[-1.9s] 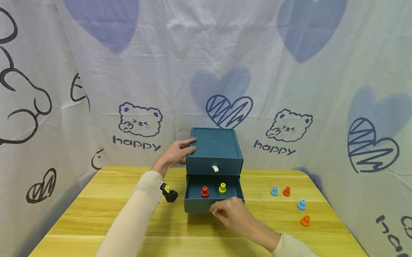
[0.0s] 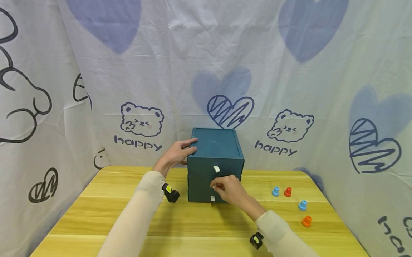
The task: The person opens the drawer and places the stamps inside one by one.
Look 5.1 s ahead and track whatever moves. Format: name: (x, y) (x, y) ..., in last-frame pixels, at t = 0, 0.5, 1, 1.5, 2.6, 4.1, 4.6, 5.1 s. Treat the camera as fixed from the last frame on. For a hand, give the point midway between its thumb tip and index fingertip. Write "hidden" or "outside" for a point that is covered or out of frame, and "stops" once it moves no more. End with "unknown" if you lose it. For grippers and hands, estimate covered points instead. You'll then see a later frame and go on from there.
teal drawer with white pull tab: (212, 197) (212, 197) (212, 196) (212, 196) (213, 199) (213, 209) (213, 214) (213, 218)
right hand: (210, 185) (209, 190) (209, 195) (208, 196) (208, 201) (208, 222) (207, 230) (208, 237)

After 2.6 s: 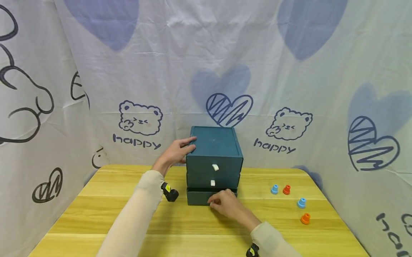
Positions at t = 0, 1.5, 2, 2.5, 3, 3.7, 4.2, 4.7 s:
teal drawer with white pull tab: (212, 197) (212, 207) (212, 212) (212, 216) stops
right hand: (208, 200) (208, 221) (207, 228) (207, 236) (207, 233) (245, 190) (264, 183) (267, 183)

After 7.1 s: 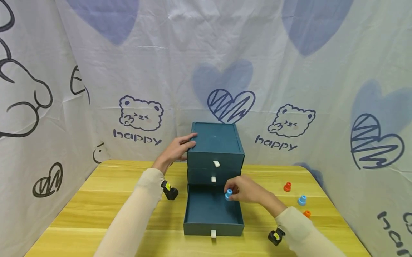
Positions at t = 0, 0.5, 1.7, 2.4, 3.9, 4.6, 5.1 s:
light blue stamp: (229, 194) (217, 197) (201, 206) (201, 210) stops
right hand: (225, 193) (213, 196) (197, 205) (202, 202) (276, 199) (297, 207) (299, 211)

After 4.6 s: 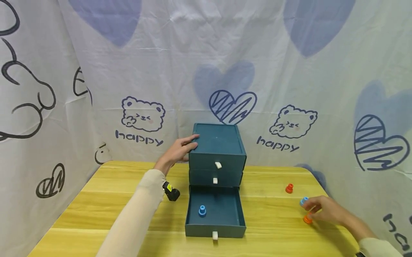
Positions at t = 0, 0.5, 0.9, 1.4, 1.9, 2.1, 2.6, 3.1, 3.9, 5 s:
orange stamp: (308, 218) (308, 216) (306, 214) (294, 207) (277, 198) (270, 195) (253, 194) (239, 194) (222, 198) (215, 201)
right hand: (300, 209) (301, 212) (299, 211) (286, 203) (270, 194) (264, 192) (248, 190) (234, 191) (219, 194) (212, 195)

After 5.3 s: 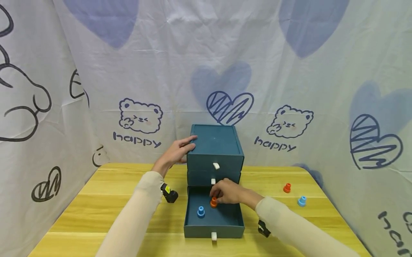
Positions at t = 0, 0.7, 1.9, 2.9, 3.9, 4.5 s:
light blue stamp: (302, 201) (302, 201) (302, 201) (302, 202) (299, 199) (285, 194)
right hand: (212, 195) (233, 189) (280, 189) (296, 196) (292, 195) (278, 191)

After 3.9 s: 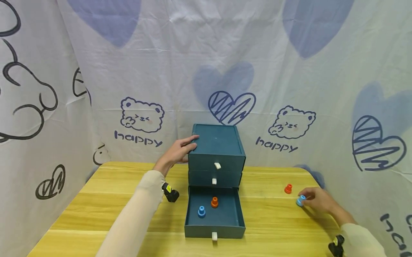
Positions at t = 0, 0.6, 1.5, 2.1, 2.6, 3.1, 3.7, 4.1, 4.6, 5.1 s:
light blue stamp: (301, 201) (287, 196) (266, 193) (250, 192) (238, 195) (228, 200) (220, 208) (217, 210) stops
right hand: (294, 196) (279, 192) (260, 190) (245, 190) (233, 192) (224, 196) (216, 203) (214, 206) (215, 205) (230, 193)

